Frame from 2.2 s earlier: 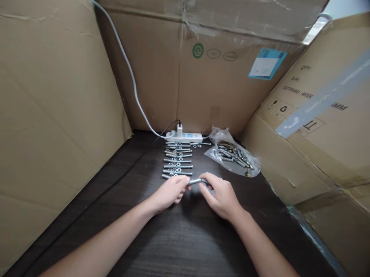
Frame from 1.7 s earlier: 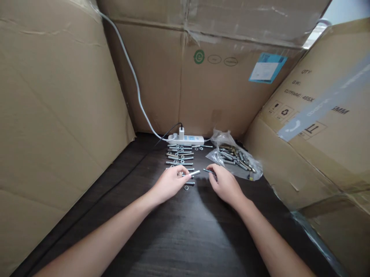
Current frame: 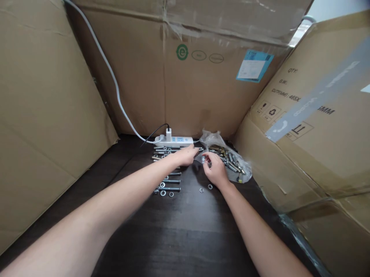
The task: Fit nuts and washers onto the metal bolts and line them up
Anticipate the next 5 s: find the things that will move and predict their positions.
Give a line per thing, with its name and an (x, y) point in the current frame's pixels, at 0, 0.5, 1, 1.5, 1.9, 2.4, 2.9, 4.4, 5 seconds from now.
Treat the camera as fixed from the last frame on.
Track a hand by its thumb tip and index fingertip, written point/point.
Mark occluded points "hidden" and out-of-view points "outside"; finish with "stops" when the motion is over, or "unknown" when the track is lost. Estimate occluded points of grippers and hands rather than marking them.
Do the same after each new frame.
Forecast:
dark metal pin tool: (208, 162) (218, 164) (229, 167) (242, 170) (223, 165) (217, 157) (216, 158) (182, 197) (183, 195)
left hand: (192, 157)/(196, 155) (184, 157)/(192, 157) (183, 163)/(189, 163) (170, 188)/(175, 193) (167, 192)/(171, 198) (165, 190)/(169, 196) (161, 186)/(168, 190) (170, 193)/(176, 190) (173, 193)/(178, 193)
right hand: (207, 162)/(201, 156) (202, 164)/(194, 160) (199, 162)/(194, 158) (238, 168)/(231, 166) (221, 163)/(217, 160) (213, 156)/(213, 154) (215, 158)/(210, 152) (176, 195)/(172, 190) (178, 196)/(177, 195)

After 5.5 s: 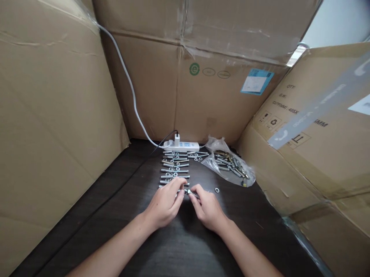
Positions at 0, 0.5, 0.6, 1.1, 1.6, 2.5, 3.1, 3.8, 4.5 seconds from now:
silver bolt: (185, 192) (185, 192) (185, 190) (187, 190) (189, 191) (187, 191) (185, 197) (186, 199) (184, 201)
left hand: (184, 191)/(188, 188) (178, 195)/(185, 199) (176, 194)/(179, 202) (180, 196)/(190, 195) (180, 199)/(195, 188) (187, 194)/(190, 191) (186, 193)/(187, 200) (191, 192)/(188, 197) (188, 194)/(187, 202)
right hand: (191, 196)/(190, 195) (191, 197)/(190, 195) (193, 195)/(192, 193) (194, 195)/(191, 193) (195, 194)/(192, 192) (194, 196)/(190, 194) (194, 196)/(187, 188) (192, 202)/(187, 193) (203, 195)/(195, 189)

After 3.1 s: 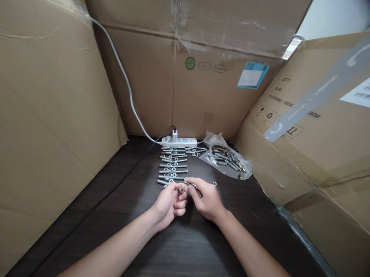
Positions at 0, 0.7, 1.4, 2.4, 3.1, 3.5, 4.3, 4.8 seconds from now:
silver bolt: (182, 189) (183, 192) (181, 194) (186, 190) (182, 171) (193, 153) (196, 154) (204, 155)
dark metal pin tool: (195, 188) (194, 192) (194, 186) (193, 188) (208, 173) (204, 154) (204, 157) hidden
left hand: (183, 186)/(184, 192) (187, 185)/(185, 190) (185, 187)/(184, 195) (189, 184)/(188, 191) (181, 171)/(180, 174) (191, 157)/(190, 156) (190, 155)/(190, 153) (199, 166)/(201, 167)
right hand: (191, 188)/(184, 181) (189, 194)/(184, 186) (199, 187)/(192, 182) (193, 192)/(185, 183) (207, 175)/(202, 171) (202, 153)/(195, 150) (203, 157)/(198, 155) (209, 155)/(203, 153)

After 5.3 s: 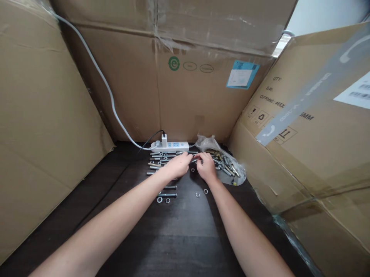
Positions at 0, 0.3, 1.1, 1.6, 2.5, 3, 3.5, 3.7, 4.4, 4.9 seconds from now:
long brass-coloured bolt: hidden hidden hidden hidden (174, 193) (173, 200) (169, 203) stops
dark metal pin tool: hidden hidden (229, 175) (219, 159) hidden hidden hidden (181, 205) (183, 210) (186, 205)
left hand: (187, 164)/(192, 162) (180, 161)/(183, 165) (158, 201)/(161, 208) (155, 204)/(155, 212) (163, 201)/(168, 191) (167, 206)/(170, 195) (170, 210)/(176, 204) (168, 211)/(174, 203) (169, 206)/(166, 216) (162, 213)/(174, 200)
right hand: (200, 160)/(194, 159) (200, 164)/(195, 169) (226, 175)/(222, 171) (216, 159)/(217, 153) (185, 190)/(184, 188) (179, 196)/(177, 204) (172, 203)/(166, 202) (171, 207)/(168, 202) (171, 212)/(170, 208) (174, 206)/(175, 204)

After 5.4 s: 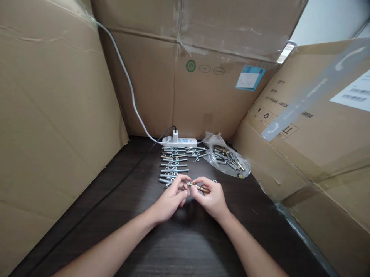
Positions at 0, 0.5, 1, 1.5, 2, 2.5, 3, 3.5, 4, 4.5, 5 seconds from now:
long brass-coloured bolt: (186, 185) (182, 187) (182, 189) (181, 192) (181, 193) (181, 194) (188, 190) (188, 191) (188, 181) (188, 181) (195, 164)
dark metal pin tool: (201, 189) (200, 188) (194, 192) (195, 192) (195, 191) (188, 189) (194, 185) (199, 181) (204, 178) (207, 174) (204, 165)
left hand: (189, 191)/(191, 182) (184, 184)/(182, 193) (184, 183)/(182, 193) (184, 182)/(186, 193) (187, 184)/(185, 192) (185, 184)/(186, 195) (190, 188)/(187, 196) (190, 187)/(184, 196) (183, 179)/(180, 189) (182, 180)/(181, 187) (188, 162)/(186, 166)
right hand: (192, 189)/(190, 187) (191, 189)/(190, 187) (186, 192)/(181, 184) (191, 186)/(189, 177) (186, 191)/(185, 186) (191, 186)/(191, 194) (193, 185)/(196, 197) (192, 186)/(192, 196) (210, 179)/(205, 181) (209, 179)/(203, 176) (209, 167)/(203, 165)

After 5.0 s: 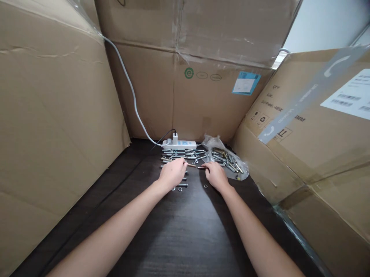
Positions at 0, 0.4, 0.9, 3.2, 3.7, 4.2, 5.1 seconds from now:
dark metal pin tool: (203, 167) hidden hidden (234, 161) (233, 161) (225, 162) (226, 160)
left hand: (187, 164)/(185, 167) (190, 160)/(188, 160) (193, 160)/(191, 161) unknown
right hand: (208, 169)/(202, 167) (207, 165)/(201, 163) (207, 164)/(203, 162) (231, 161)/(228, 159) (231, 160)/(228, 158) (225, 161)/(223, 158) (224, 158)/(225, 157)

